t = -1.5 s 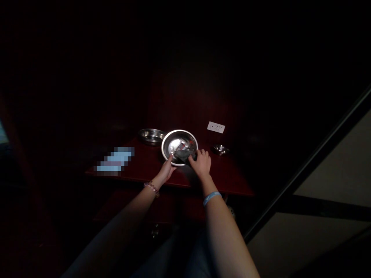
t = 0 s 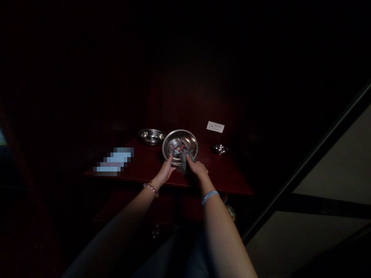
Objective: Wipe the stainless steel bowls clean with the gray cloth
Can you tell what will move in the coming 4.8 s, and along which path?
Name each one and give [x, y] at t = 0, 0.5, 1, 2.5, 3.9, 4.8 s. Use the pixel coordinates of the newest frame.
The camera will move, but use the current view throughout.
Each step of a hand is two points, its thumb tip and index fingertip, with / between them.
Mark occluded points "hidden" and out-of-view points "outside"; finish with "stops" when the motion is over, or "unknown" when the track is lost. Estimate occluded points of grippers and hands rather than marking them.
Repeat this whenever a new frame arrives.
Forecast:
large stainless steel bowl: [180, 148] [178, 147] [180, 146] [173, 144] hidden [171, 145]
right hand: [186, 156]/[191, 166] [186, 153]/[180, 158] [185, 154]/[183, 159] [196, 154]/[189, 152] [183, 160]/[190, 155] [192, 154]/[187, 154]

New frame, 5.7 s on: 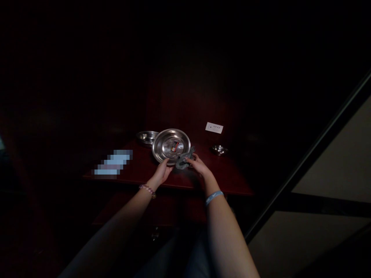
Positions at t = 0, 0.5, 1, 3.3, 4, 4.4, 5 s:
gray cloth: [184, 160] [197, 159] [196, 169] [201, 170] stops
right hand: [184, 158]/[188, 153] [197, 166]/[196, 159] [199, 164]/[199, 162] [210, 168]/[214, 163] [204, 167]/[205, 166] [189, 176]/[196, 160] [195, 173]/[196, 168]

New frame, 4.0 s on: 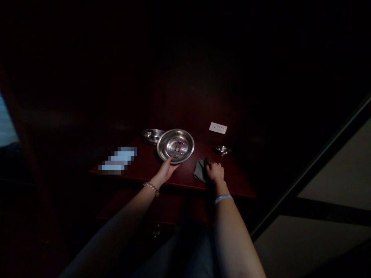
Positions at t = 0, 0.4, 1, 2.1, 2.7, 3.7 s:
large stainless steel bowl: [176, 146] [176, 147] [175, 147] [175, 147] [177, 147] [185, 149]
gray cloth: [202, 170] [202, 168] [204, 169] [208, 164] [193, 148] [190, 163]
right hand: [207, 167]/[208, 166] [191, 176]/[199, 159] [198, 173]/[199, 168] [211, 158]/[209, 159] [193, 160]/[192, 149] [191, 158]/[191, 159]

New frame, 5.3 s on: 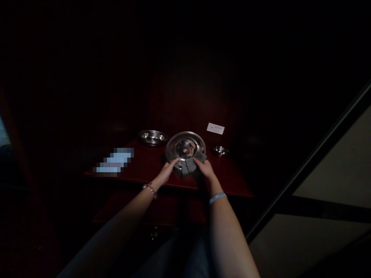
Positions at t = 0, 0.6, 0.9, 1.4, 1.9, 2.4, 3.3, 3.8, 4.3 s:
right hand: [194, 159]/[194, 160] [194, 159]/[194, 161] [193, 161]/[192, 162] [190, 161]/[188, 161] [190, 161]/[189, 161] [190, 162]/[186, 166] [190, 161]/[188, 161] [189, 162]/[188, 161] unknown

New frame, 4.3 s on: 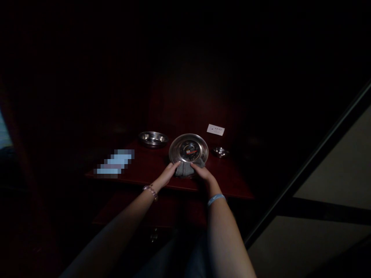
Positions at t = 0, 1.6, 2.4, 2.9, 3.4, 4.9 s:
left hand: [181, 162]/[181, 163] [184, 162]/[185, 164] [184, 161]/[185, 162] [187, 164]/[188, 166] [184, 162]/[186, 164] [184, 163]/[185, 163]

